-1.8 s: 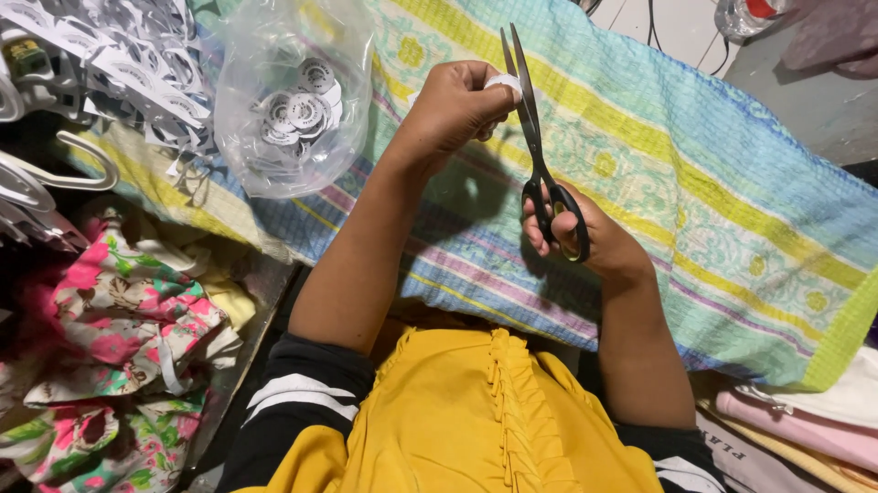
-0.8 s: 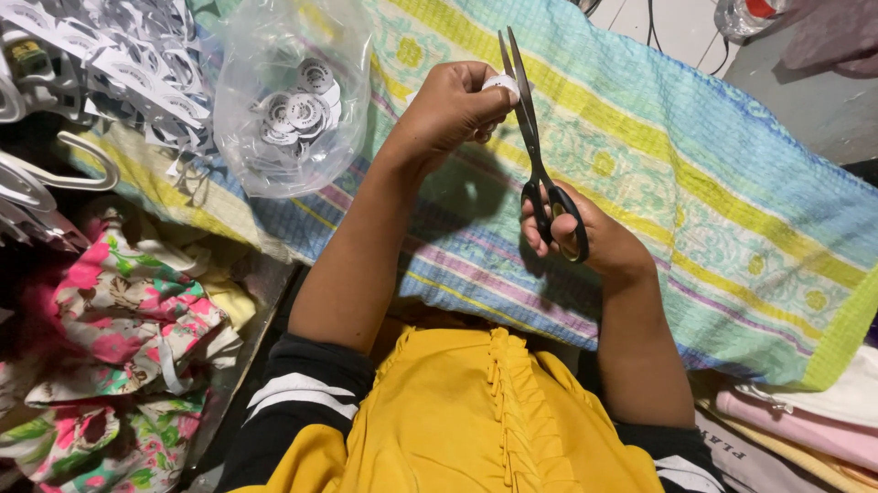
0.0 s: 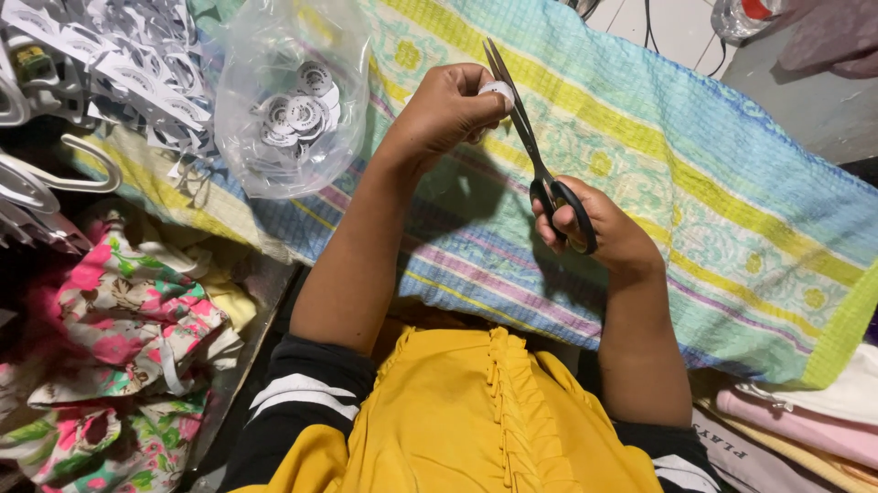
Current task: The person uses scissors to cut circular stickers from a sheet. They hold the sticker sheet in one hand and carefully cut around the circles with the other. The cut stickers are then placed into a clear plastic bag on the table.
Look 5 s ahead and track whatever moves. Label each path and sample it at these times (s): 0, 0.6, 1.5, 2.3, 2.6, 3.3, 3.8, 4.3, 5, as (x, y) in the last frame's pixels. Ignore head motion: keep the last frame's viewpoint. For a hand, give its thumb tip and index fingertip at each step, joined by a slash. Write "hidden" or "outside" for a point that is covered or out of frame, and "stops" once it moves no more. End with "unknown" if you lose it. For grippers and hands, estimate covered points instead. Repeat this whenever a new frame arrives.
black-handled scissors: (534, 153) (528, 177) (511, 180) (511, 180) (506, 163) (556, 189) (523, 179) (527, 181) (592, 213)
white paper offcut: hidden hidden (491, 113) (491, 113) (491, 113) outside hidden hidden hidden
left hand: (506, 106)/(483, 110) (535, 66)/(542, 70) (459, 48)/(449, 58) (483, 90)/(464, 86) (475, 130)/(456, 114) (273, 13)/(265, 27) (155, 68)/(152, 4) (419, 107)/(430, 108) (432, 115)/(434, 121)
right hand: (562, 214)/(537, 212) (526, 207)/(527, 205) (299, 336)/(321, 300) (432, 282)/(433, 273) (519, 218)/(545, 202) (566, 244)/(580, 218) (530, 234)/(560, 203) (537, 229)/(561, 207) (557, 275)/(554, 249)

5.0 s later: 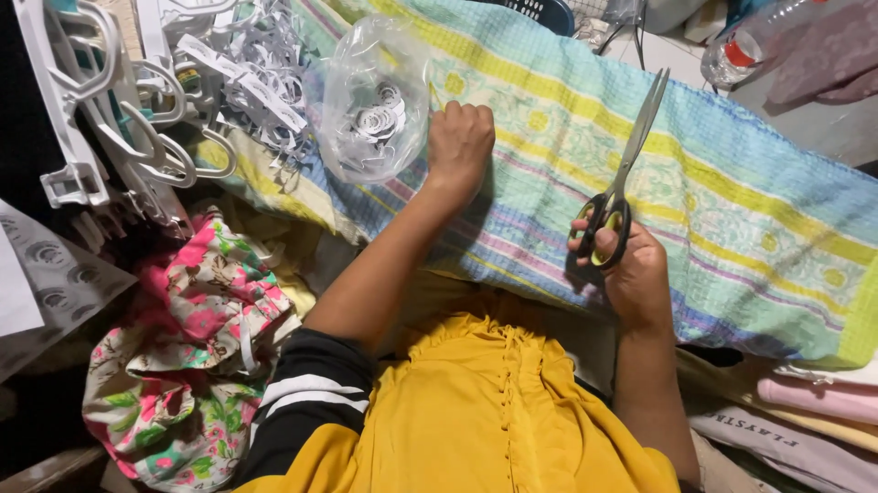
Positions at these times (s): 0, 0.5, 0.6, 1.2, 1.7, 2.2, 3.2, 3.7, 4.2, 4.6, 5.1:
black-handled scissors: (621, 175) (538, 242) (528, 252) (504, 265) (501, 264) (511, 264) (511, 268) stops
white sticker with round logo: hidden (508, 171) (507, 176) (490, 212) (484, 217) (493, 217) (487, 219) (481, 219) (477, 219) (474, 218) (477, 210)
left hand: (475, 126)/(478, 130) (498, 168)/(492, 158) (501, 180)/(494, 163) (491, 212)/(489, 215) (484, 220)/(481, 222) (494, 219)/(490, 221) (488, 217)/(487, 220) (484, 218)/(482, 222) (479, 218)/(477, 221) (475, 222)/(474, 222) (491, 210)/(487, 219)
right hand: (596, 232)/(590, 217) (536, 307)/(517, 276) (527, 318)/(503, 280) (510, 341)/(483, 294) (508, 338)/(485, 293) (513, 337)/(496, 299) (522, 337)/(502, 302) (524, 340)/(504, 308) (527, 341)/(504, 314) (526, 340)/(505, 316) (513, 342)/(502, 309)

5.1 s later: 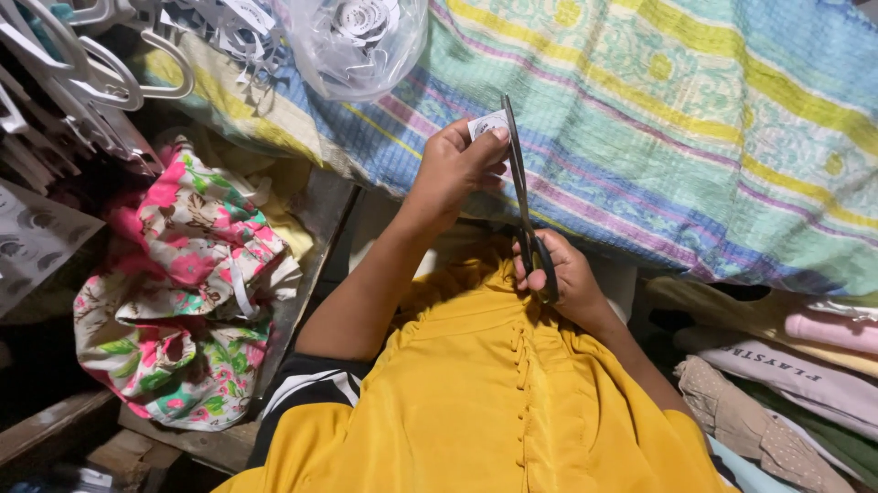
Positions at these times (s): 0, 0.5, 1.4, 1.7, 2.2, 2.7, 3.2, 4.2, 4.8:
white sticker with round logo: (490, 130) (505, 151) (497, 149) (493, 150) (486, 154) (500, 142) (507, 153) (497, 158) (509, 142)
left hand: (507, 129)/(501, 142) (519, 156)/(510, 164) (510, 160)/(503, 162) (506, 162)/(499, 166) (494, 170)/(489, 172) (515, 143)/(510, 152) (521, 162)/(514, 167) (509, 172)/(502, 173) (519, 151)/(515, 157)
right hand: (529, 282)/(516, 246) (543, 296)/(508, 249) (544, 288)/(518, 251) (546, 289)/(516, 254) (545, 295)/(517, 259) (536, 294)/(510, 247) (549, 294)/(513, 244) (548, 297)/(520, 259) (539, 287)/(516, 249)

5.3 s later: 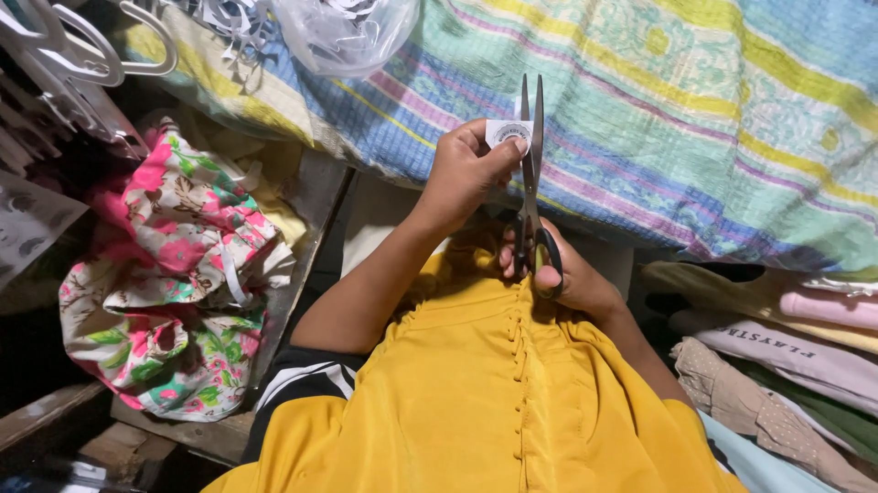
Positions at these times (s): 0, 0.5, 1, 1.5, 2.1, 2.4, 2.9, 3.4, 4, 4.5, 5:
left hand: (524, 144)/(517, 146) (519, 146)/(514, 147) (514, 149)/(510, 150) (510, 152)/(506, 153) (515, 127)/(509, 140) (521, 141)/(510, 153) (510, 146)/(497, 158) (501, 151)/(490, 160) (506, 137)/(501, 146) (515, 148)/(503, 157) (511, 150)/(502, 156)
right hand: (544, 281)/(504, 227) (553, 280)/(513, 233) (561, 276)/(519, 240) (559, 273)/(520, 241) (535, 274)/(510, 233) (546, 283)/(506, 236) (553, 277)/(515, 238) (552, 279)/(519, 245) (546, 272)/(516, 240) (551, 281)/(505, 238) (553, 274)/(516, 241)

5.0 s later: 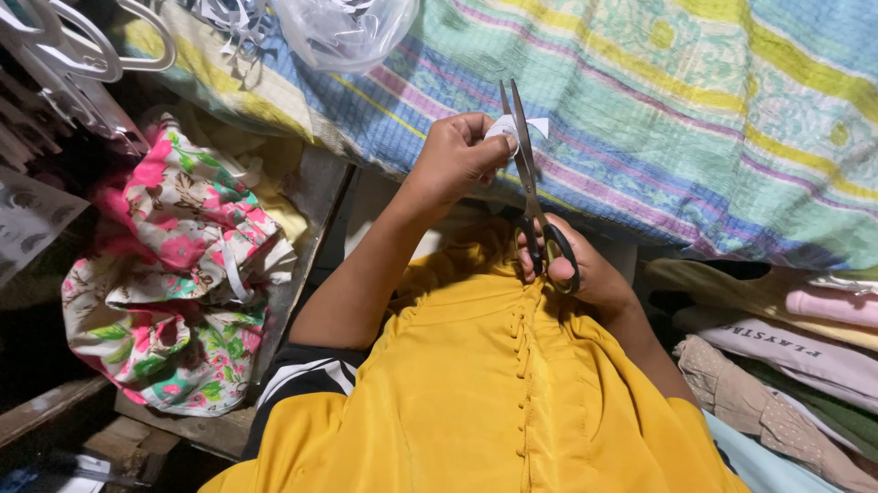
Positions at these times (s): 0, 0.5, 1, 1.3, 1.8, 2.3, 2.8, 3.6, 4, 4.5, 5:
left hand: (512, 146)/(503, 152) (500, 155)/(492, 160) (514, 135)/(510, 145) (517, 150)/(508, 156) (511, 159)/(504, 162) (505, 162)/(500, 164) (519, 142)/(513, 150) (511, 154)/(500, 158) (511, 154)/(498, 158) (514, 137)/(511, 144) (513, 152)/(507, 157)

